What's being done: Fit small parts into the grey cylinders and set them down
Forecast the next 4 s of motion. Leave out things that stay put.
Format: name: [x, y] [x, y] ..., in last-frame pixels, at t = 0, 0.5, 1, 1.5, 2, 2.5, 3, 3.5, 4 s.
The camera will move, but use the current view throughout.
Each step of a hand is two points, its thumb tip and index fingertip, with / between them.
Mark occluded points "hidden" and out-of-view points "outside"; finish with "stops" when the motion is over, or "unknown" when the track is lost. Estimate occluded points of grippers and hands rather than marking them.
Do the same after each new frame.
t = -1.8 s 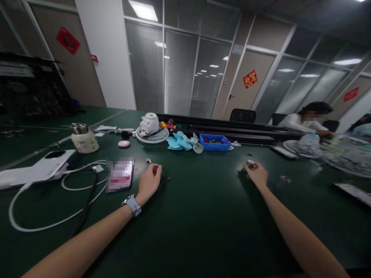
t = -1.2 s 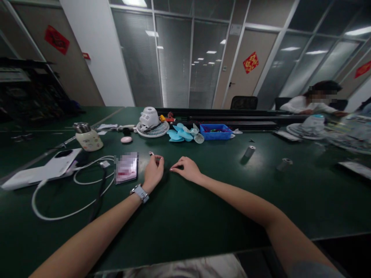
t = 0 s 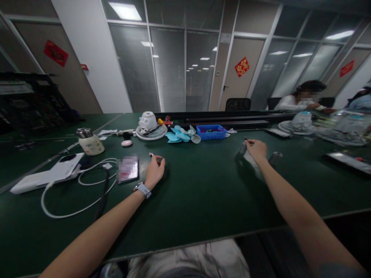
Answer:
grey metal cylinder: [244, 148] [244, 148] [219, 155] [182, 167] [183, 168] [183, 166] [244, 146] [246, 147] [249, 149]
small dark part: [245, 141] hidden hidden hidden [178, 157] [176, 169] [173, 170] stops
left hand: [164, 159]/[162, 159] [164, 160]/[162, 158] [164, 160]/[162, 159] [175, 162]/[176, 159] [178, 159]/[179, 159] [174, 168]/[175, 167] [163, 163]/[168, 163] [161, 162]/[165, 167] [161, 163]/[165, 167]

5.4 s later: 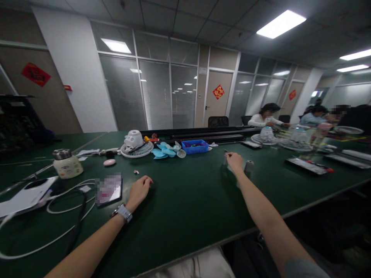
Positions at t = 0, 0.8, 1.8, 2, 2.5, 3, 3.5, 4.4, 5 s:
grey metal cylinder: [227, 159] [194, 164] [170, 184] [169, 186] [180, 174] [234, 161] stops
small dark part: hidden hidden hidden [159, 179] [152, 188] stops
left hand: [149, 180]/[152, 183] [150, 179]/[154, 183] [170, 178]/[170, 178] [161, 179]/[161, 179] [155, 179]/[156, 179] [148, 177]/[151, 179] [144, 179]/[147, 181] stops
right hand: [227, 154]/[227, 155] [192, 169]/[194, 163] [167, 192]/[166, 184] [167, 193]/[165, 183] [179, 175]/[179, 169] [231, 159]/[236, 159] [166, 182]/[165, 177] [234, 155]/[235, 155] [234, 155]/[236, 156]

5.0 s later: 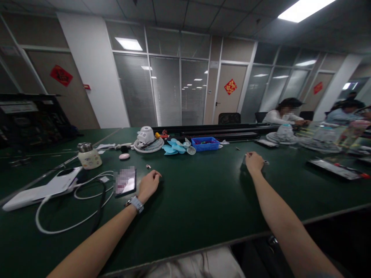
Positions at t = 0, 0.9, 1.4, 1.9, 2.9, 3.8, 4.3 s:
grey metal cylinder: [246, 160] [245, 160] [183, 176] [181, 180] [181, 181] [244, 160] [244, 160]
left hand: [158, 175]/[161, 177] [158, 175]/[161, 177] [159, 176]/[162, 178] [180, 176]/[181, 176] [170, 179]/[172, 176] [156, 174]/[159, 178] [157, 173]/[160, 178]
right hand: [248, 154]/[249, 155] [240, 157]/[246, 157] [180, 182]/[180, 174] [179, 189]/[179, 180] [180, 187]/[179, 178] [219, 154]/[224, 148] [172, 187]/[171, 184]

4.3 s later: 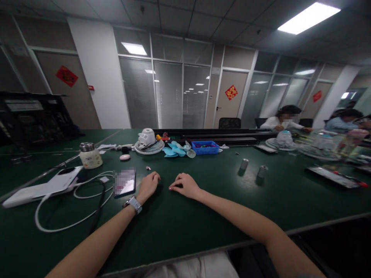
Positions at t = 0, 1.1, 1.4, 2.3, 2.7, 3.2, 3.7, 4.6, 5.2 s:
grey metal cylinder: [244, 164] [244, 164] [244, 164] [179, 185] [180, 186] [179, 186] [189, 173] [243, 165] [243, 165]
small dark part: [170, 188] hidden hidden hidden hidden [173, 185] [170, 187] [165, 191] [240, 152]
left hand: [157, 175]/[160, 180] [158, 176]/[161, 181] [159, 176]/[161, 181] [162, 175]/[165, 177] [182, 182]/[183, 181] [172, 187]/[174, 185] [167, 182]/[168, 178] [157, 176]/[158, 175] [158, 176]/[159, 176]
right hand: [171, 189]/[171, 186] [246, 157]/[247, 159] [243, 159]/[246, 161] [177, 194]/[175, 181] [177, 194]/[177, 187] [177, 195]/[176, 184] [188, 177]/[188, 169] [181, 180]/[180, 172] [239, 153]/[239, 152]

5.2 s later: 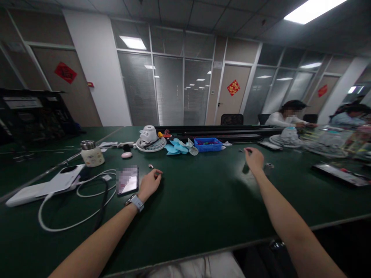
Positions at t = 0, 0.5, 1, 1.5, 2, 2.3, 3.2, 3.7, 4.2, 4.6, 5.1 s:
grey metal cylinder: [246, 163] [246, 163] [250, 162] [189, 178] [183, 186] [182, 187] [227, 153] [244, 162] stops
small dark part: [245, 150] hidden hidden hidden hidden [179, 179] [168, 193] [168, 193] [168, 193] [226, 150] [245, 155]
left hand: [161, 175]/[162, 174] [160, 175]/[162, 174] [161, 176]/[162, 175] [161, 176]/[162, 175] [184, 183]/[185, 181] [177, 181]/[179, 180] [169, 176]/[169, 177] [162, 174]/[162, 175] stops
right hand: [244, 150]/[243, 149] [251, 156]/[252, 157] [245, 160]/[250, 161] [189, 184]/[186, 175] [181, 195]/[179, 187] [181, 196]/[178, 186] [222, 155]/[226, 153] [237, 156]/[248, 151] [168, 199]/[166, 192] [225, 153]/[224, 152] [246, 155]/[247, 155]

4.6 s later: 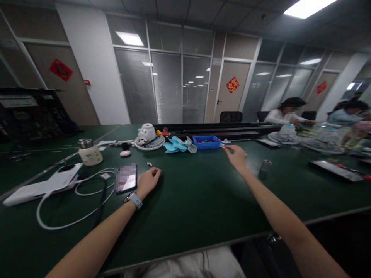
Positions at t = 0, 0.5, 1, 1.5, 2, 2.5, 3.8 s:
grey metal cylinder: [242, 158] [242, 158] [242, 158] [243, 158] [183, 180] [184, 180] [244, 157]
small dark part: [224, 147] [244, 152] hidden hidden hidden hidden [170, 187]
left hand: [161, 171]/[161, 172] [161, 171]/[161, 173] [161, 171]/[161, 173] [162, 171]/[161, 173] [163, 171]/[162, 172] [183, 176]/[184, 175] [161, 172]/[159, 177]
right hand: [224, 150]/[223, 149] [245, 152]/[245, 152] [245, 153]/[246, 154] [235, 156]/[240, 155] [182, 187]/[180, 177] [180, 186]/[179, 180] [239, 154]/[242, 154]

